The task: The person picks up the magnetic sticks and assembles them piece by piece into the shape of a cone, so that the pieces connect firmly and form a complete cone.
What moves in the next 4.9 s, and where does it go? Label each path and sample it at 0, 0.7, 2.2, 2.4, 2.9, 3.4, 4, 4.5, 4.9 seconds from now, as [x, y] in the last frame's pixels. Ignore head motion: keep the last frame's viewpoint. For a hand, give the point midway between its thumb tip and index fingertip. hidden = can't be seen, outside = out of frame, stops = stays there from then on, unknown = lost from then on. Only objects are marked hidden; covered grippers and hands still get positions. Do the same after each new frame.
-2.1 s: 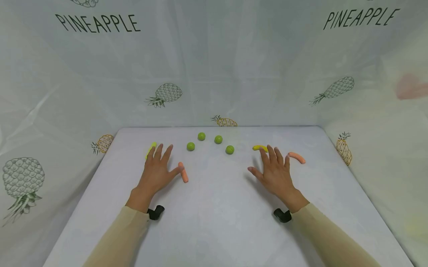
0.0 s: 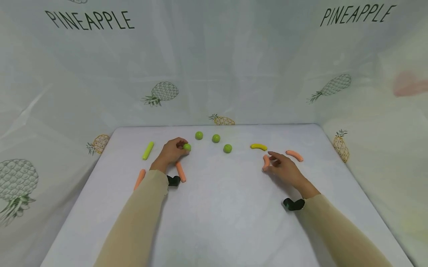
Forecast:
green magnetic ball: [187, 148] [190, 148] [217, 166] [217, 167] [220, 167] stops
curved pink magnetic stick: [266, 162] [266, 163] [263, 162] [262, 162] [250, 162] [240, 165] [236, 167] [235, 169] [232, 171]
left hand: [188, 148] [191, 150] [219, 169] [219, 169] [223, 168] stops
right hand: [270, 161] [266, 164] [266, 163] [264, 163] [253, 164] [240, 166] [236, 169] [235, 170] [235, 174]

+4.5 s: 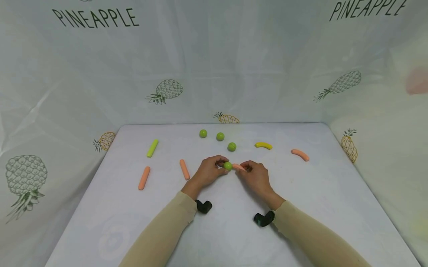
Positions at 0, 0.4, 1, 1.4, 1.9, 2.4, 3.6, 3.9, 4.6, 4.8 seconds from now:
curved pink magnetic stick: [239, 168] [236, 170] [227, 179] [226, 176] stops
left hand: [230, 167] [229, 167] [230, 173] [230, 180] stops
right hand: [239, 169] [239, 173] [235, 179] [240, 177] [267, 146] [267, 145] [258, 145] [261, 148] [258, 152] [258, 152]

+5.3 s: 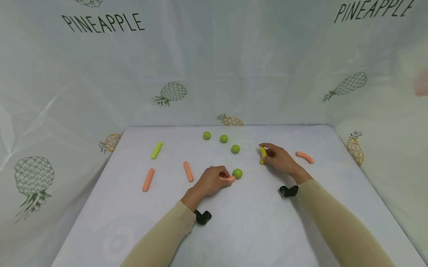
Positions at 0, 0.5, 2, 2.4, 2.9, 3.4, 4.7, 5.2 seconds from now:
green magnetic ball: [237, 174] [238, 174] [244, 177] [244, 177] [244, 177] [245, 177] [249, 180] [249, 180]
curved pink magnetic stick: [228, 179] [229, 179] [238, 185] [239, 186] [240, 186] [238, 189] [242, 193] [242, 193]
curved yellow magnetic stick: [263, 154] [258, 156] [241, 163] [239, 165] [239, 165] [240, 165] [243, 167] [243, 168]
left hand: [232, 183] [233, 184] [241, 189] [242, 189] [242, 189] [235, 180] [208, 133] [207, 138]
right hand: [263, 153] [261, 154] [244, 164] [243, 165] [247, 168] [247, 177] [251, 182] [251, 182]

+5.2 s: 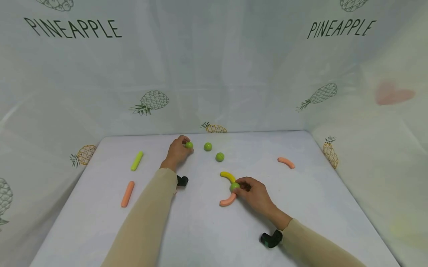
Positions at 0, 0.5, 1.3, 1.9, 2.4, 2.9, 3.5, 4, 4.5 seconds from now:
green magnetic ball: [189, 145] [190, 147] [204, 161] [216, 173] stops
left hand: [191, 146] [191, 148] [206, 162] [218, 174] [219, 175] [219, 174] [218, 173] [226, 194] [228, 205]

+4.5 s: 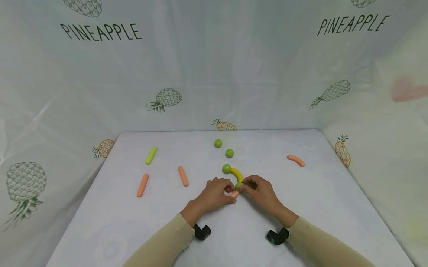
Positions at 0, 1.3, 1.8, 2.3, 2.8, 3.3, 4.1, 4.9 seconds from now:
green magnetic ball: [239, 187] [226, 189] [220, 186] [220, 185] hidden hidden hidden hidden
curved pink magnetic stick: [232, 196] hidden [208, 172] [215, 168] [215, 167] [217, 165] stops
curved yellow magnetic stick: [237, 174] [234, 181] [231, 187] [230, 188] [229, 187] [226, 188] stops
green magnetic ball: [227, 169] [230, 169] [239, 177] [239, 182] [239, 182] [236, 186] stops
curved pink magnetic stick: [296, 159] [296, 159] [296, 159] [296, 159] [295, 159] [294, 158] [287, 160] [288, 159]
left hand: [237, 199] [231, 194] [224, 190] [226, 188] [231, 191] stops
right hand: [243, 188] [251, 181] [262, 174] [276, 168] [289, 160] [301, 155] [294, 161] [288, 159]

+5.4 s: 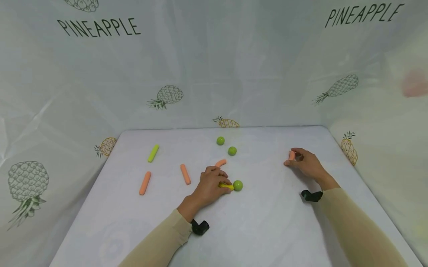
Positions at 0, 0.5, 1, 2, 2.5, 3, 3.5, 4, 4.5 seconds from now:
curved pink magnetic stick: [221, 163] [220, 163] [220, 164] [219, 165] [217, 170] stops
curved pink magnetic stick: [292, 156] [289, 154] [271, 157] [242, 170] [241, 172] stops
right hand: [292, 157] [292, 152] [274, 155] [244, 168] [244, 171] [243, 172] [243, 173] [245, 175] [243, 186]

